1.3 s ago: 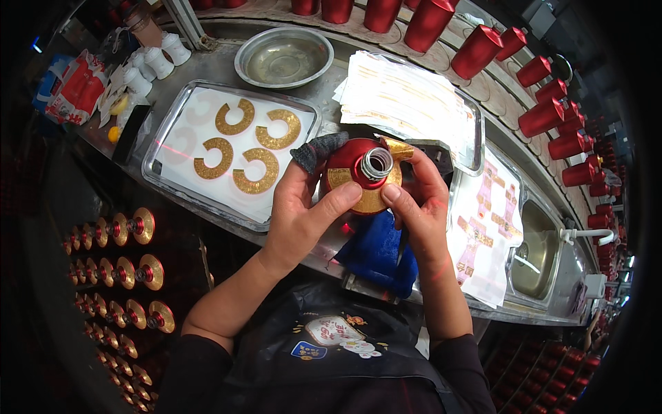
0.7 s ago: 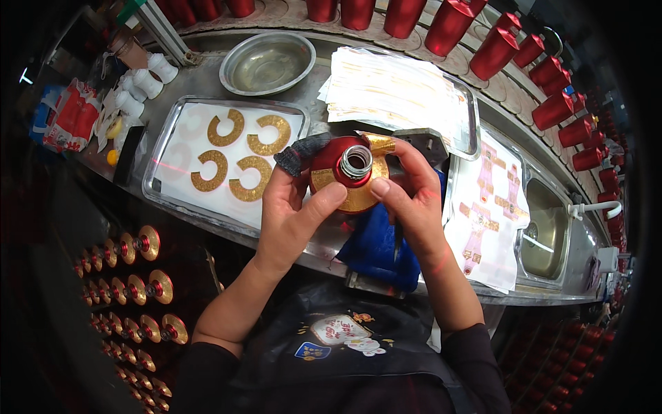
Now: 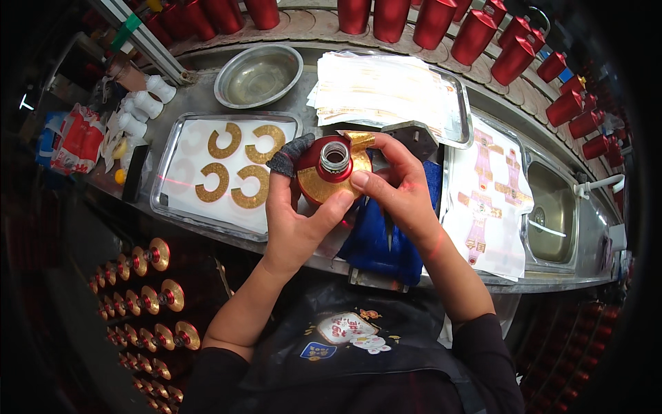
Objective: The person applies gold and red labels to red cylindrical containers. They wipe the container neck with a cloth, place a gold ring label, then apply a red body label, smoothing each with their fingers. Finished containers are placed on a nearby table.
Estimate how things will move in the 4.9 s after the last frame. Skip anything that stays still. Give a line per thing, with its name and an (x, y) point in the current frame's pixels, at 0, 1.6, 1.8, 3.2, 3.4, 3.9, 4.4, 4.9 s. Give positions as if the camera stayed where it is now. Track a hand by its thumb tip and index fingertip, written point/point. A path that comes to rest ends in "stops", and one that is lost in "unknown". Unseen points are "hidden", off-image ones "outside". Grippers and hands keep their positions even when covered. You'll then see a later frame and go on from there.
red bottle: (331, 174) (326, 194) stops
gold ring label: (335, 186) (329, 206) (329, 206) (327, 206) (327, 203) (329, 205) (334, 203) (328, 199)
dark blue scraper: (390, 234) (388, 254) (386, 252) (367, 148) (373, 143) (391, 159) (361, 243) (348, 213)
left hand: (349, 197)/(312, 145) (328, 215)/(328, 156) (332, 210)/(330, 156) (325, 221)/(315, 158) (325, 220)/(310, 153) (325, 219)/(310, 154) (340, 238)/(321, 160) (345, 230)/(325, 166)
right hand: (353, 177)/(355, 141) (357, 194)/(358, 159) (352, 204)/(354, 168) (357, 144)/(366, 125) (360, 137)/(370, 121) (378, 148)/(390, 131) (369, 259)/(365, 253) (363, 252)/(355, 247)

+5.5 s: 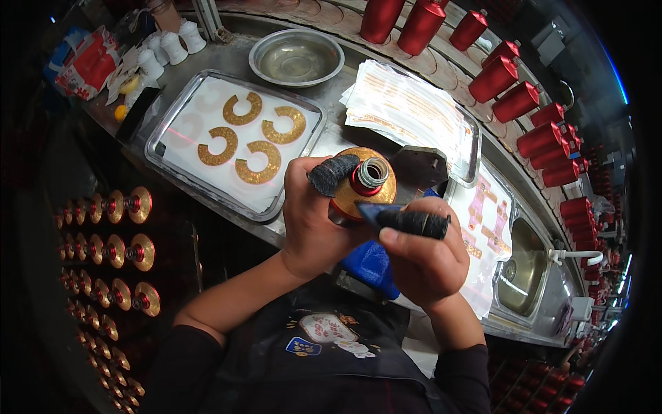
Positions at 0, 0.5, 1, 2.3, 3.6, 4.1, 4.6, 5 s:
red bottle: (360, 190) (362, 190) (363, 189) (353, 184) (346, 188) (347, 191) stops
gold ring label: (364, 197) (361, 194) (361, 193) (357, 190) (349, 191) (352, 194) (352, 197) (355, 192)
dark blue scraper: (383, 216) (382, 211) (379, 215) (373, 231) (386, 150) (343, 121) (397, 159) (398, 204)
left hand: (375, 214)/(350, 164) (369, 226)/(370, 156) (376, 224)/(356, 153) (372, 219)/(337, 160) (343, 240)/(342, 134) (344, 240)/(330, 138) (349, 237)/(353, 161) (358, 229)/(350, 161)
right hand: (366, 250)/(367, 236) (383, 228)/(386, 225) (374, 234)/(381, 230) (366, 249)/(371, 242) (372, 144)/(374, 125) (330, 120)/(330, 101) (382, 134)/(389, 124) (391, 226)/(391, 221)

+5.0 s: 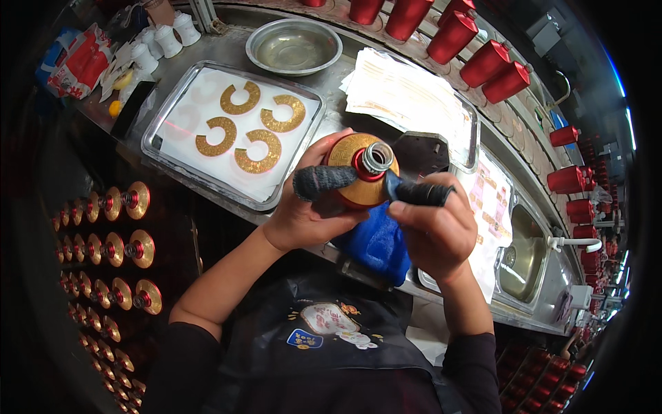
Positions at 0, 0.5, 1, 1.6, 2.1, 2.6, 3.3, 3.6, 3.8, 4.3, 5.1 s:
red bottle: (357, 176) (357, 171) (412, 198) (411, 213) stops
gold ring label: (361, 178) (365, 169) (429, 125) (434, 165) (434, 165) (434, 165) hidden hidden hidden hidden hidden
dark blue scraper: (403, 189) (375, 206) (441, 283) (437, 282) (435, 282) (498, 216) (412, 322) (412, 316) (412, 315) (419, 319) (416, 330)
thin gold strip label: hidden hidden hidden hidden hidden (495, 151) (386, 271) (387, 264) (386, 263) (393, 266) (391, 269)
left hand: (362, 216)/(354, 147) (368, 211)/(339, 137) (424, 199)/(386, 132) (421, 192)/(376, 157) (343, 79)/(324, 69) (494, 138)/(497, 116) (362, 262)/(353, 259) (360, 252)/(353, 237) (363, 254)/(366, 209) (371, 255)/(362, 197) (367, 248)/(361, 198)
right hand: (397, 212)/(397, 207) (381, 226)/(380, 219) (439, 242)/(437, 227) (414, 253)/(424, 223) (434, 246)/(444, 217) (482, 165)/(473, 156) (407, 279)/(408, 283) (410, 273)/(412, 278) (410, 274)/(411, 279) (415, 276)/(415, 282) (418, 284)/(417, 289)

